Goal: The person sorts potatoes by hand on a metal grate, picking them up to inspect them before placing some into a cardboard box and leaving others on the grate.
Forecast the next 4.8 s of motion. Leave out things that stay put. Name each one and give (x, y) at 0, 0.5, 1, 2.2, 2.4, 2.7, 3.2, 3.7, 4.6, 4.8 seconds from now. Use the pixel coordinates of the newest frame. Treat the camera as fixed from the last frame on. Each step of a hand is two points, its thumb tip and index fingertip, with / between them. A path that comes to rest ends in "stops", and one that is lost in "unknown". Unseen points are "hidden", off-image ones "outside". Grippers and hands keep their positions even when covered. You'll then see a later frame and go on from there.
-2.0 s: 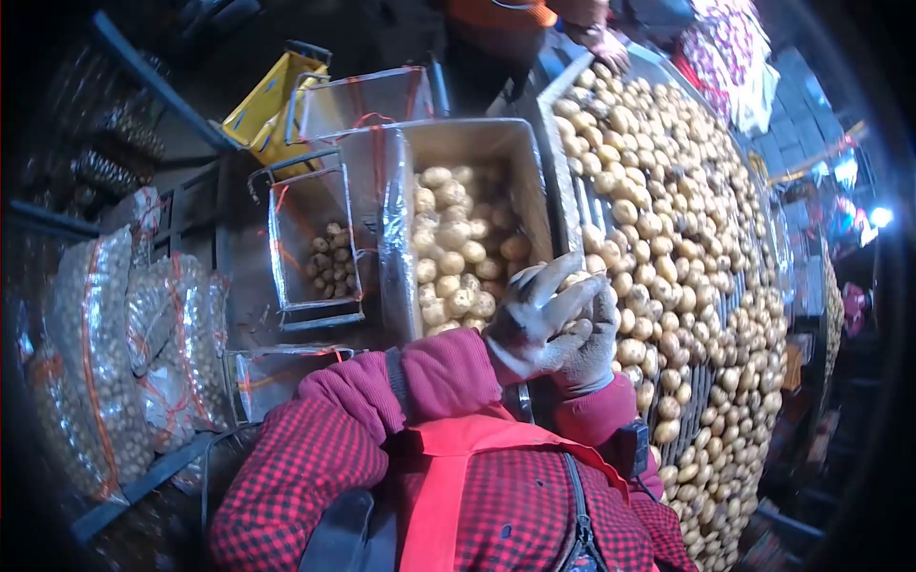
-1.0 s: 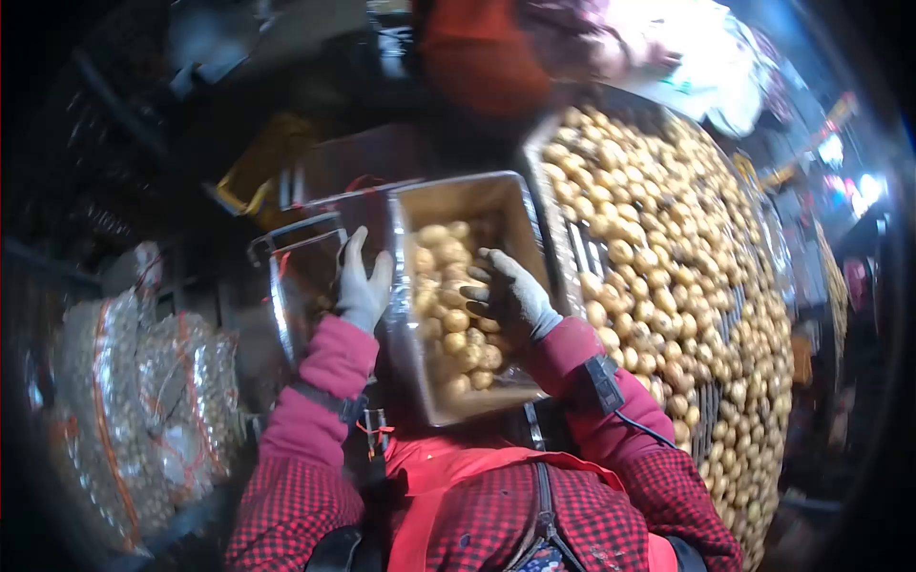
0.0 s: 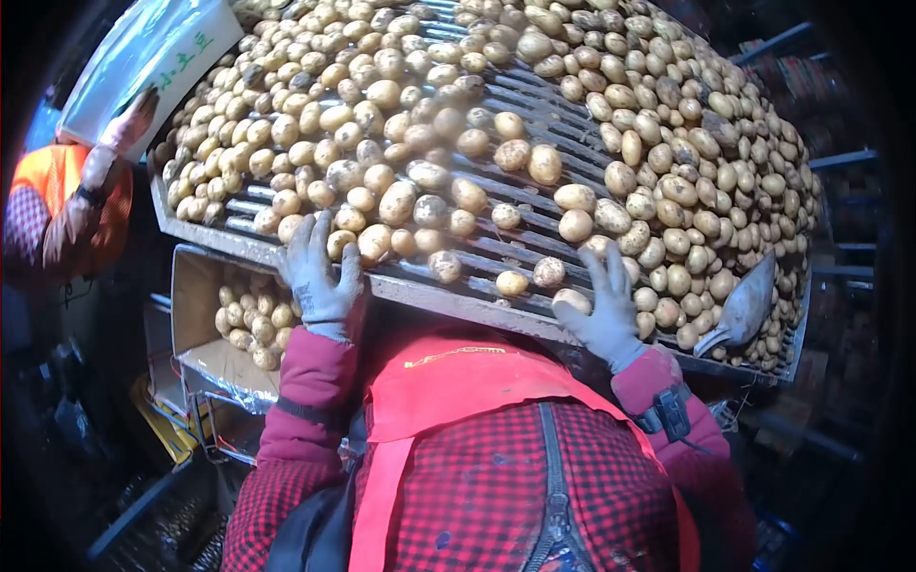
oval yellow potato: hidden hidden hidden (484, 143) (631, 189) hidden hidden hidden hidden hidden
round pale potato: hidden hidden hidden (453, 221) (453, 221) (453, 221) (453, 221) (392, 266) (302, 339) (304, 338)
oval golden potato: hidden hidden hidden hidden hidden hidden hidden (436, 263) (303, 351) (304, 358)
left hand: (349, 247)/(323, 213) (297, 206)/(269, 178) (297, 202)/(276, 179) (298, 204)/(279, 185) (299, 204)/(282, 184) (299, 206)/(283, 185) (296, 204)/(278, 184) (442, 293)/(426, 219) (233, 357)/(297, 321) (235, 364)/(289, 327)
right hand: (564, 305)/(586, 251) (429, 208)/(448, 138) (307, 116)/(330, 63) (475, 129)/(467, 112) (623, 179)/(616, 153) (559, 167)/(567, 140) (518, 151)/(516, 139) (420, 232)/(389, 215) (329, 286)/(327, 288) (308, 328)/(301, 321)

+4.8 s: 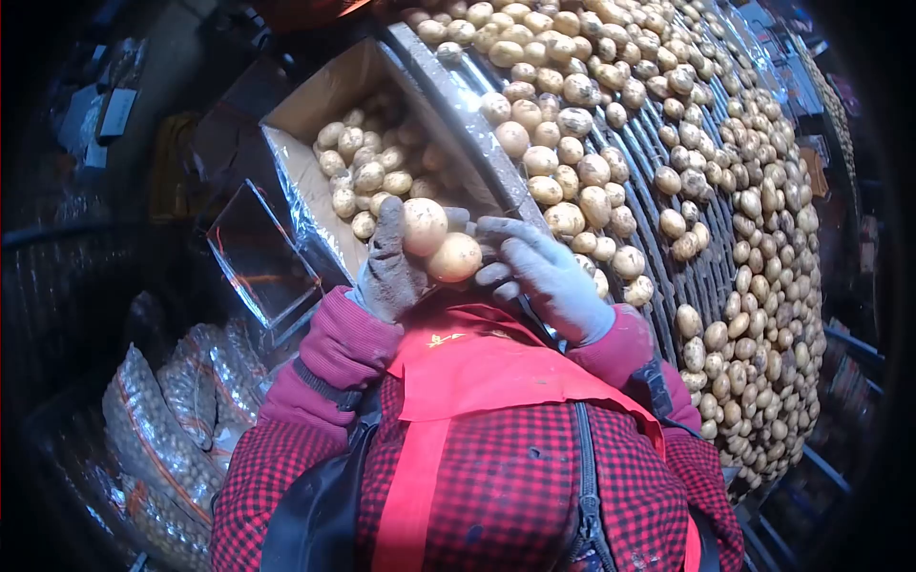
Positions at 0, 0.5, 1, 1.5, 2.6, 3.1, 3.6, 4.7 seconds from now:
round pale potato: (422, 226) (408, 191) hidden hidden hidden hidden hidden hidden
oval golden potato: (454, 257) (410, 241) (259, 262) hidden hidden hidden hidden hidden
pair of oblong potatoes: hidden hidden hidden hidden (673, 313) (692, 345) (683, 357) (686, 348)
small handful of pale potatoes: hidden hidden hidden hidden (627, 249) (622, 246) (593, 175) (616, 202)
left hand: (376, 197)/(456, 215) (386, 205)/(423, 214) (244, 257)/(243, 255) (514, 178)/(527, 144) (621, 266)/(630, 242) (618, 263)/(632, 235) (588, 158)/(598, 142) (611, 228)/(612, 211)
right hand: (508, 245)/(485, 225) (469, 250)/(448, 235) (484, 251)/(461, 242) (528, 271)/(505, 251) (666, 309)/(682, 301) (684, 340)/(695, 339) (673, 352)/(682, 347) (680, 341)/(682, 340)

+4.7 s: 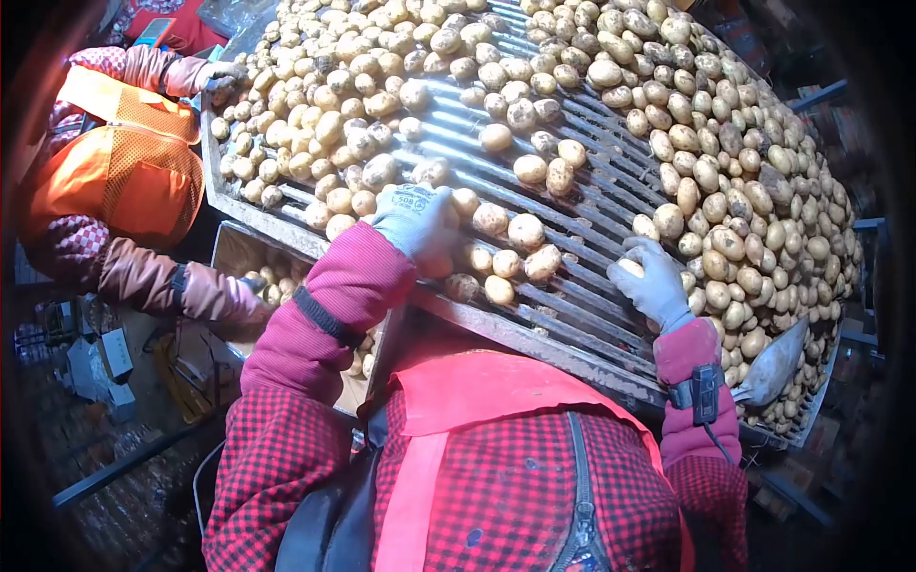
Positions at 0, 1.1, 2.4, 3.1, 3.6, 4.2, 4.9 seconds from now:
pair of oblong potatoes: (630, 269) (596, 198) hidden hidden hidden hidden hidden
small handful of pale potatoes: (441, 209) (401, 179) (285, 303) hidden hidden hidden hidden
left hand: (452, 234)/(446, 218) (419, 177)/(406, 167) (234, 338)/(244, 326) (424, 111)/(416, 73) (410, 70)/(419, 40) (381, 63)/(381, 53) (393, 86)/(393, 60)
right hand: (614, 269)/(623, 263) (613, 165)/(574, 174) (312, 307)/(314, 303) (557, 257)/(528, 242) (587, 198)/(558, 179) (470, 41)/(475, 22) (479, 30)/(464, 22)

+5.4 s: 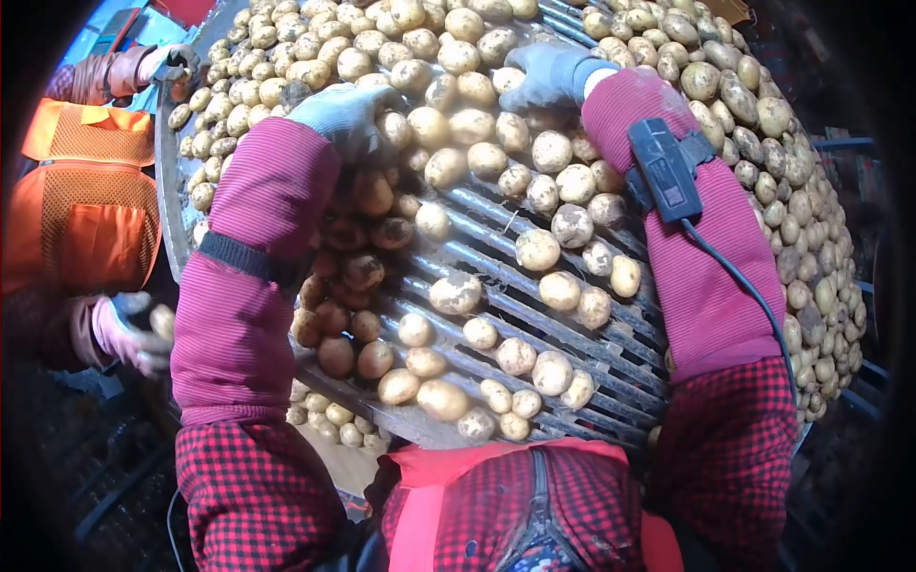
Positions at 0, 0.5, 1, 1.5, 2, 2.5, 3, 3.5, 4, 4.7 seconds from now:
handful of dirt-speckled potatoes: (510, 83) (465, 40) (476, 80) (566, 137) (526, 324) (293, 471) (282, 450) (296, 484) (266, 483) hidden
smooth yellow potato: hidden hidden hidden hidden (401, 356) (266, 452) (257, 445) hidden hidden hidden
left hand: (392, 157)/(400, 108) (394, 153)/(403, 95) (391, 139)/(398, 104) (385, 175)/(399, 103) (373, 396)/(392, 281) (266, 468)/(241, 428) (238, 455)/(250, 429) (286, 513)/(284, 459) (265, 508)/(269, 493) (258, 476)/(239, 464)
right hand: (507, 106)/(513, 69) (449, 60)/(465, 29) (452, 80)/(462, 92) (577, 96)/(544, 107) (608, 284)/(509, 251) (277, 466)/(290, 461) (263, 443)/(265, 432) (281, 478)/(297, 472) (265, 514)/(258, 486) (347, 491)/(340, 464)

